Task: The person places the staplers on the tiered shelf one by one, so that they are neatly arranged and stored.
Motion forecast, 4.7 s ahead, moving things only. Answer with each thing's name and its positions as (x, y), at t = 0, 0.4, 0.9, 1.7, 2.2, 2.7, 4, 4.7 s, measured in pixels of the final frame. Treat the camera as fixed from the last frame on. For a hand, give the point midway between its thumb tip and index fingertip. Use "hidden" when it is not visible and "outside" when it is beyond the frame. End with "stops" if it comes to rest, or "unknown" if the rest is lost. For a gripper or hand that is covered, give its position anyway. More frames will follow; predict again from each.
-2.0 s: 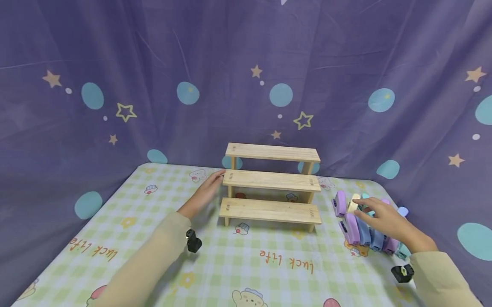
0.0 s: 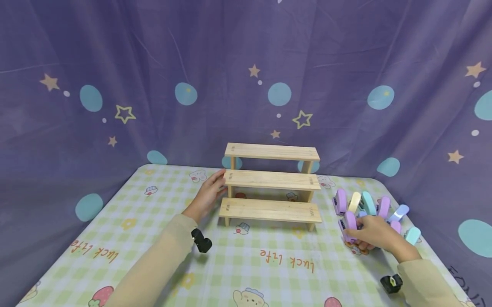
purple mini stapler: (350, 227) (350, 219) (347, 201) (309, 176) (276, 158) (258, 144) (251, 141) (251, 141)
right hand: (345, 235) (346, 227) (344, 209) (304, 184) (270, 165) (253, 150) (244, 145) (244, 144)

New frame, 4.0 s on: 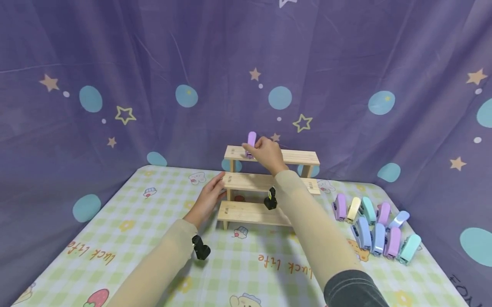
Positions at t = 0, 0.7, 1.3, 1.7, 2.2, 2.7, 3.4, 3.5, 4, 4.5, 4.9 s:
right hand: (244, 148) (244, 147) (252, 151) (269, 159) (296, 172) (326, 189) (350, 212) (353, 215) (358, 223) (359, 230) (358, 240)

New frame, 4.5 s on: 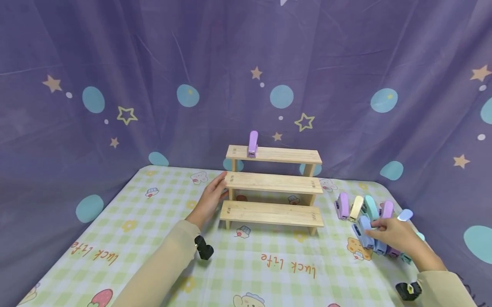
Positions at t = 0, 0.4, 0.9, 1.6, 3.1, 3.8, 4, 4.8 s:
blue mini stapler: (365, 232) (364, 231) (364, 234) (364, 223) (302, 161) (281, 144) (279, 144) (276, 145)
right hand: (362, 229) (361, 240) (359, 239) (359, 227) (296, 166) (274, 149) (272, 148) (269, 148)

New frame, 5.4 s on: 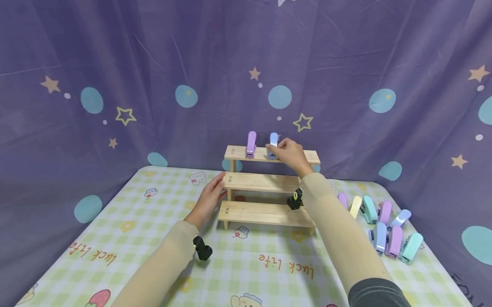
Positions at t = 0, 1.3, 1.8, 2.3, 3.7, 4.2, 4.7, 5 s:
purple mini stapler: (342, 200) (342, 200) (342, 200) (342, 200) (341, 206) (341, 205) (341, 189) (340, 177)
right hand: (266, 149) (302, 162) (325, 174) (337, 190) (337, 211) (336, 207) (336, 191) (335, 181)

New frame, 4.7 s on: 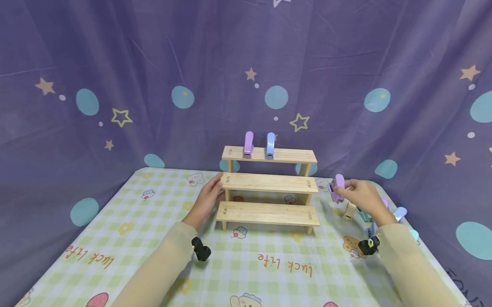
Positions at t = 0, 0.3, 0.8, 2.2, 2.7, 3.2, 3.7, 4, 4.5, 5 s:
purple mini stapler: (337, 188) (336, 176) (327, 160) (296, 147) stops
right hand: (333, 190) (332, 180) (323, 164) (291, 149) (287, 148) (293, 150) (312, 160) (326, 166) (351, 181) (369, 202)

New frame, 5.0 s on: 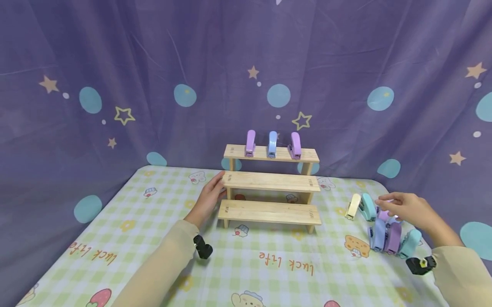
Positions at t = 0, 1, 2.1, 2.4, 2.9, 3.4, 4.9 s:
blue mini stapler: (378, 235) (378, 235) (374, 235) (373, 229) (365, 212) (343, 196) (247, 173)
right hand: (371, 201) (375, 228) (372, 241) (371, 236) (361, 219) (340, 202) (241, 177)

